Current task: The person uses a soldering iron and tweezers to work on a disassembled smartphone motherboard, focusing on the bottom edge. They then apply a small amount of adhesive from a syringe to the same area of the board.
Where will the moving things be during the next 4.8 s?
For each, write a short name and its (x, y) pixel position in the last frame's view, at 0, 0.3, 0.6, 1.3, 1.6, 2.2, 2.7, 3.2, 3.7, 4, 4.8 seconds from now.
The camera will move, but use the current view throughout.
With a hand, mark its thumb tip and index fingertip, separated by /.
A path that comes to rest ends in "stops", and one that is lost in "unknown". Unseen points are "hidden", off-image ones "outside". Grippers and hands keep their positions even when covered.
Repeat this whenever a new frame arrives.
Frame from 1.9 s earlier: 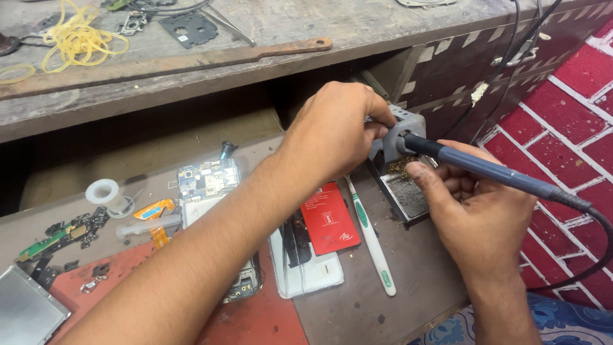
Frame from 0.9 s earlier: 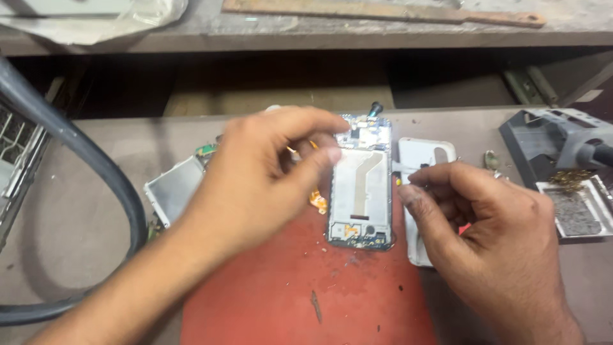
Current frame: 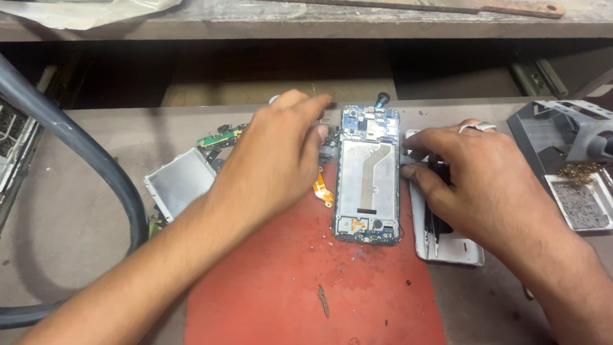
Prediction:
flux paste syringe: (330, 153) (407, 162) (417, 142) (453, 119) (458, 126) (452, 129) (482, 178) (498, 184) (497, 183) (499, 197) (493, 214)
orange flex cable: (321, 187) (321, 187) (321, 187) (348, 112) (347, 112) (310, 124) stops
left hand: (321, 126)/(328, 103) (346, 107)/(352, 102) (353, 97)/(359, 100) (340, 117)/(344, 113) (341, 121)/(346, 107) (435, 184)/(435, 157) (409, 212)/(423, 188) (421, 212)/(425, 192) (422, 220)/(426, 191) (365, 215)/(386, 207) (363, 236)/(374, 222)
right hand: (411, 171)/(416, 151) (409, 167)/(412, 159) (438, 147)/(435, 138) (525, 165)/(518, 149) (523, 173)/(515, 157) (457, 201)/(450, 180) (446, 203)/(522, 129) (455, 204)/(547, 151) (453, 206)/(575, 149) (461, 219)/(594, 153) (458, 228)/(540, 170)

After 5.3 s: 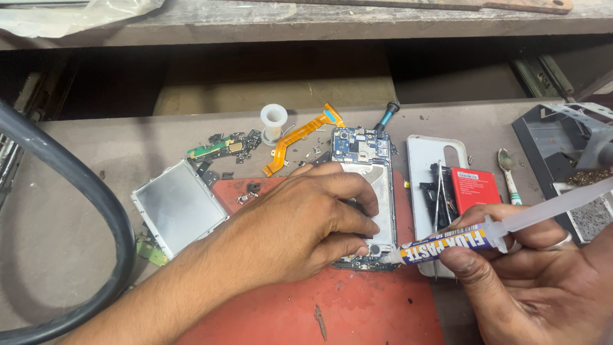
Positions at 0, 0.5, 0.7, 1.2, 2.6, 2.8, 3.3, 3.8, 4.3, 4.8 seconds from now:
flux paste syringe: (498, 230) (498, 230) (499, 231) (497, 235) (487, 232) (487, 232) (487, 234) (486, 233) (512, 231) (455, 191)
left hand: (358, 254)/(372, 236) (358, 254)/(372, 236) (359, 254)/(371, 236) (360, 253)/(371, 235) (360, 254)/(374, 236) (361, 253)/(373, 235) (361, 251)/(372, 234) (362, 251)/(374, 233) (362, 248)/(375, 232) (412, 252)/(452, 152)
right hand: (461, 244)/(582, 176) (462, 242)/(518, 197) (462, 243)/(531, 193) (461, 244)/(569, 183) (448, 245)/(611, 166) (449, 243)/outside (448, 244)/outside (449, 242)/outside (474, 240)/(488, 214) (439, 208)/outside

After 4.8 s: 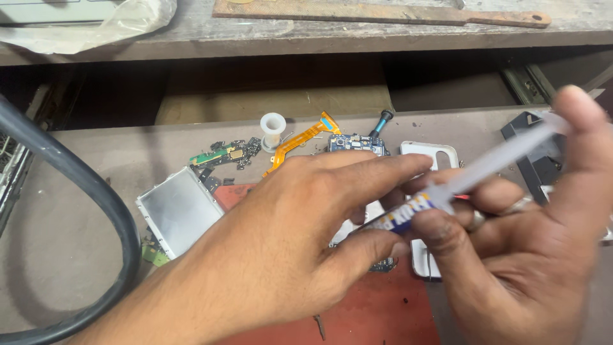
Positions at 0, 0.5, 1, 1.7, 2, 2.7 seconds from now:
flux paste syringe: (443, 195) (296, 171) (324, 146) stops
left hand: (397, 248)/(431, 158) (299, 214)/(282, 198) (409, 198)/(403, 171) outside outside (481, 178)/(450, 166)
right hand: (425, 210)/(584, 112) (404, 230)/(408, 186) (546, 217)/(562, 207) outside outside outside

